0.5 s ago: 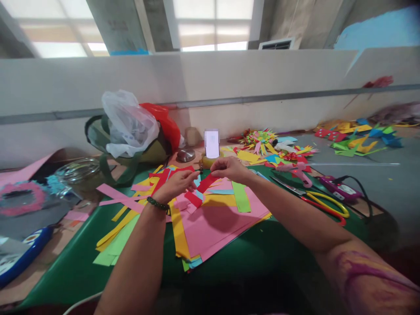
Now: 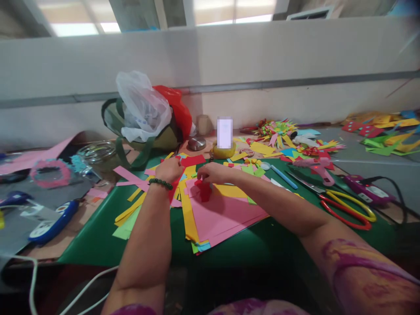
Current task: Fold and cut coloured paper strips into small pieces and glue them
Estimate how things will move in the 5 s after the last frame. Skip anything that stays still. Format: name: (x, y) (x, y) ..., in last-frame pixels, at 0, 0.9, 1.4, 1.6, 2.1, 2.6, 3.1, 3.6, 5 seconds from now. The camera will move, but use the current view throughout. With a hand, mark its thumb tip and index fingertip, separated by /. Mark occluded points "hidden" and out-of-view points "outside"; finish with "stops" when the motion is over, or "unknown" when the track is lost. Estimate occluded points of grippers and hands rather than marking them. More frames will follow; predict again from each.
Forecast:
red paper strip: hidden (172, 168) (168, 156) (165, 150) (191, 152) (216, 163) (223, 175) (229, 182) (237, 159)
left hand: (183, 169)/(183, 171) (176, 179)/(170, 178) unknown
right hand: (205, 183)/(199, 182) (206, 169)/(203, 170) (205, 174)/(201, 175) (200, 170)/(194, 167) (195, 182)/(193, 183) (215, 172)/(223, 179) (228, 159)/(232, 157) (229, 160)/(231, 159) (243, 141)/(245, 147)

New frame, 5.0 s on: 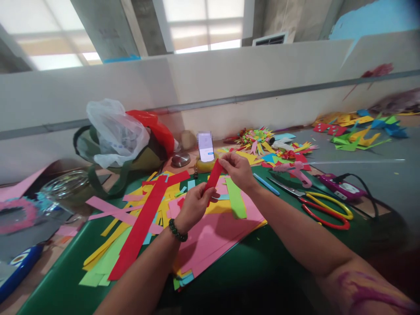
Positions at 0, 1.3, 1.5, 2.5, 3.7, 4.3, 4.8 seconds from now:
red paper strip: (213, 176) (220, 211) (220, 211) (223, 212) stops
left hand: (218, 186)/(215, 194) (235, 211)/(229, 221) (235, 211)/(230, 221) (234, 212)/(231, 222) (232, 214)/(232, 222) stops
right hand: (216, 158)/(221, 163) (208, 155)/(209, 151) (209, 155)/(210, 151) (208, 138)/(210, 144) (209, 136)/(211, 145) (207, 137)/(211, 145) (207, 143)/(211, 144)

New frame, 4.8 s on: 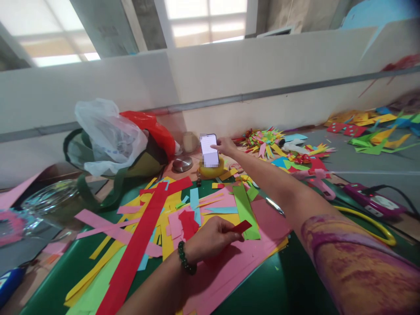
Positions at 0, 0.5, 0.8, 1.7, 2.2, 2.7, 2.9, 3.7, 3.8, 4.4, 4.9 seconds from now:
red paper strip: (234, 232) (234, 231) (234, 232) (227, 225) (235, 240) (230, 210) (233, 205) (223, 200) (224, 195) (219, 207) (217, 210)
left hand: (243, 237)/(244, 244) (243, 237)/(243, 244) (243, 237)/(243, 243) (242, 225)/(241, 230) (255, 239)/(251, 247) (227, 216)/(221, 224) (227, 214)/(221, 217) (206, 189)/(199, 192) (210, 190)/(204, 193) (209, 186)/(214, 187) (209, 187)/(212, 187)
right hand: (211, 146)/(215, 147) (211, 144)/(215, 147) (213, 143)/(215, 148) (220, 139)/(220, 147) (246, 225)/(241, 225) (246, 198)/(246, 196) (248, 195)/(250, 193) (242, 208)/(240, 193) (242, 204)/(241, 192) (232, 226)/(225, 206) (228, 235)/(220, 210)

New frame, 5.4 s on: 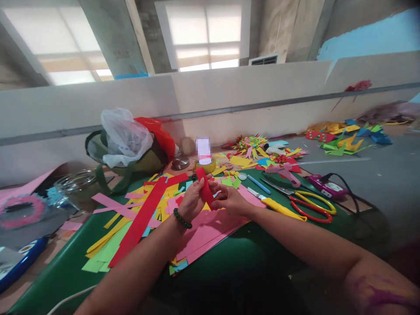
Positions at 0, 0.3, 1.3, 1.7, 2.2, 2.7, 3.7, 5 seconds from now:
red paper strip: (205, 188) (204, 192) (211, 200) (214, 182) (210, 179) (210, 180) (210, 182) (201, 179)
left hand: (206, 175)/(209, 176) (200, 175)/(202, 177) (222, 196)/(220, 204) (206, 183)/(202, 185) (201, 177)/(198, 177) (200, 176)/(197, 178) (201, 176)/(198, 177) (216, 185)/(213, 189)
right hand: (211, 206)/(212, 196) (209, 207)/(211, 198) (220, 185)/(223, 176) (226, 178)/(230, 171) (224, 181)/(227, 174) (224, 181)/(227, 174) (219, 191)/(222, 186) (215, 193)/(218, 187)

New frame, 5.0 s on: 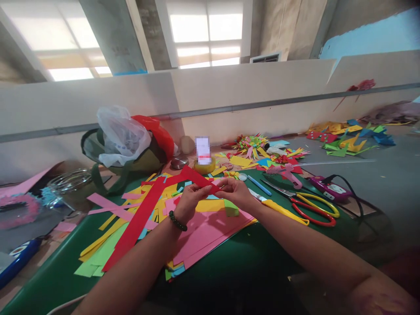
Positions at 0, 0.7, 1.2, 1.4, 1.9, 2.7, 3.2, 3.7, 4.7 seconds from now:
yellow utility knife: (277, 207) (276, 200) (275, 195) (266, 208) (255, 215) (248, 223) (269, 203) (277, 204) (277, 204)
red paper strip: (199, 179) (194, 176) (195, 179) (196, 184) (196, 187) (193, 180) (205, 192) (196, 183) (204, 184)
left hand: (215, 186)/(212, 190) (206, 180)/(205, 184) (206, 186)/(205, 188) (207, 191)/(207, 192) (209, 195)/(209, 195) (206, 189)/(204, 191) (211, 199)/(204, 200) (203, 186)/(198, 191) (208, 184)/(204, 189)
right hand: (213, 194)/(217, 188) (244, 202)/(243, 196) (284, 202)/(282, 205) (276, 207)/(266, 206) (262, 214)/(254, 212) (254, 218)/(247, 216) (262, 200)/(259, 196) (203, 196)/(199, 199) (204, 193)/(202, 196)

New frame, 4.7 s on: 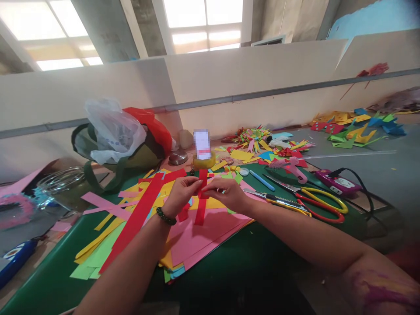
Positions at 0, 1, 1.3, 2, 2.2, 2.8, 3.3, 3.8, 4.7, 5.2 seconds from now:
yellow utility knife: (282, 202) (282, 202) (282, 202) (282, 202) (282, 202) (276, 202) (261, 203) (250, 206) (281, 201) (269, 204)
red paper strip: (203, 181) (211, 186) (210, 186) (205, 182) (204, 181) (200, 181) (204, 187) (206, 190) (168, 188) (176, 201)
left hand: (207, 181)/(203, 186) (214, 187)/(212, 191) (213, 188)/(212, 191) (212, 187)/(212, 188) (212, 185)/(210, 185) (207, 183)/(206, 183) (209, 186)/(208, 188) (213, 190)/(211, 193) (178, 183)/(175, 180) (183, 201)/(175, 200)
right hand: (203, 191)/(201, 194) (208, 183)/(211, 173) (209, 182)/(212, 172) (203, 194)/(204, 179) (203, 192)/(202, 183) (280, 203)/(288, 207) (272, 207)/(261, 194) (257, 206)/(244, 192) (289, 204)/(285, 198) (258, 201)/(255, 196)

